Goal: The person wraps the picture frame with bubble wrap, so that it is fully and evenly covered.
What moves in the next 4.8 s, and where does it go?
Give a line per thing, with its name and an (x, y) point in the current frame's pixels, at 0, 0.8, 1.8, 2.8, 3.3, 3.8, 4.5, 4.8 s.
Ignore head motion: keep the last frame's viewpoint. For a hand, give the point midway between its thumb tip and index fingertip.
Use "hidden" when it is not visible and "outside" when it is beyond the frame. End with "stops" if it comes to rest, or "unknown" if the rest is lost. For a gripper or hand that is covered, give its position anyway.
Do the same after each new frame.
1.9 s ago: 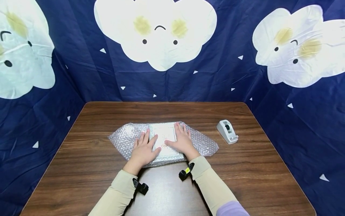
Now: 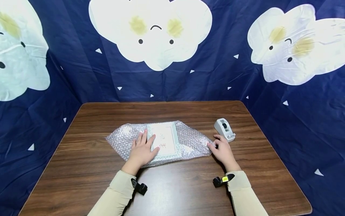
clear bubble wrap sheet: (160, 142) (160, 142) (160, 142) (154, 142) (152, 143) stops
right hand: (207, 147) (207, 141) (205, 133) (179, 132) (165, 137) (160, 139) (158, 140) (157, 139)

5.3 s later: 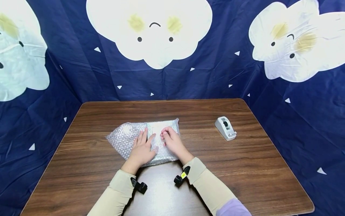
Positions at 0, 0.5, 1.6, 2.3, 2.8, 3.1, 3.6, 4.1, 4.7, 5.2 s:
right hand: (158, 133) (158, 133) (159, 131) (173, 118) (175, 119) (173, 118) (173, 119) (172, 119) (169, 119) (173, 115)

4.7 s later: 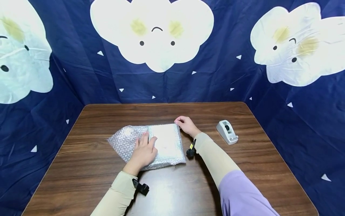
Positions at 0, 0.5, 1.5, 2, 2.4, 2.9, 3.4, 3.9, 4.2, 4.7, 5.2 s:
left hand: (150, 143) (150, 142) (149, 142) (128, 133) (108, 134) (108, 139) (109, 136) (111, 130) (114, 126) (118, 126) (120, 125)
right hand: (170, 122) (175, 118) (163, 146) stops

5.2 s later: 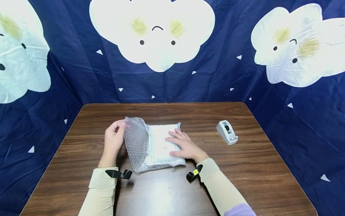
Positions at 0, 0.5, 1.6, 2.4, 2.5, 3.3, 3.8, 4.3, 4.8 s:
clear bubble wrap sheet: (154, 145) (150, 145) (151, 146) (151, 145) (151, 145) (155, 145) (159, 145) (162, 145) (163, 145)
left hand: (119, 126) (105, 137) (107, 134) (107, 129) (107, 129) (119, 122) (130, 121) (143, 125) (152, 129)

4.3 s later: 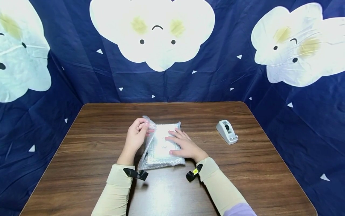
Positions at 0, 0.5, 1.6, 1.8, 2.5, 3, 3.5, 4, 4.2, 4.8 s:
left hand: (143, 124) (152, 129) (159, 135) (159, 136) (159, 136) (160, 136) (160, 136) (155, 133) (152, 133) (153, 136)
right hand: (162, 146) (162, 146) (163, 144) (164, 142) (168, 136) (168, 135) (171, 132) (172, 132) stops

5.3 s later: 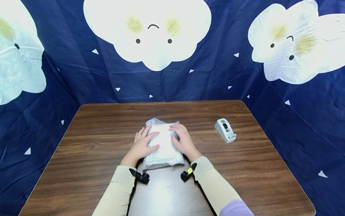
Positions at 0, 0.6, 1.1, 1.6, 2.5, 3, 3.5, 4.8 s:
right hand: (166, 133) (163, 133) (178, 127) (212, 127) (227, 134) (227, 134) (227, 134) (232, 143)

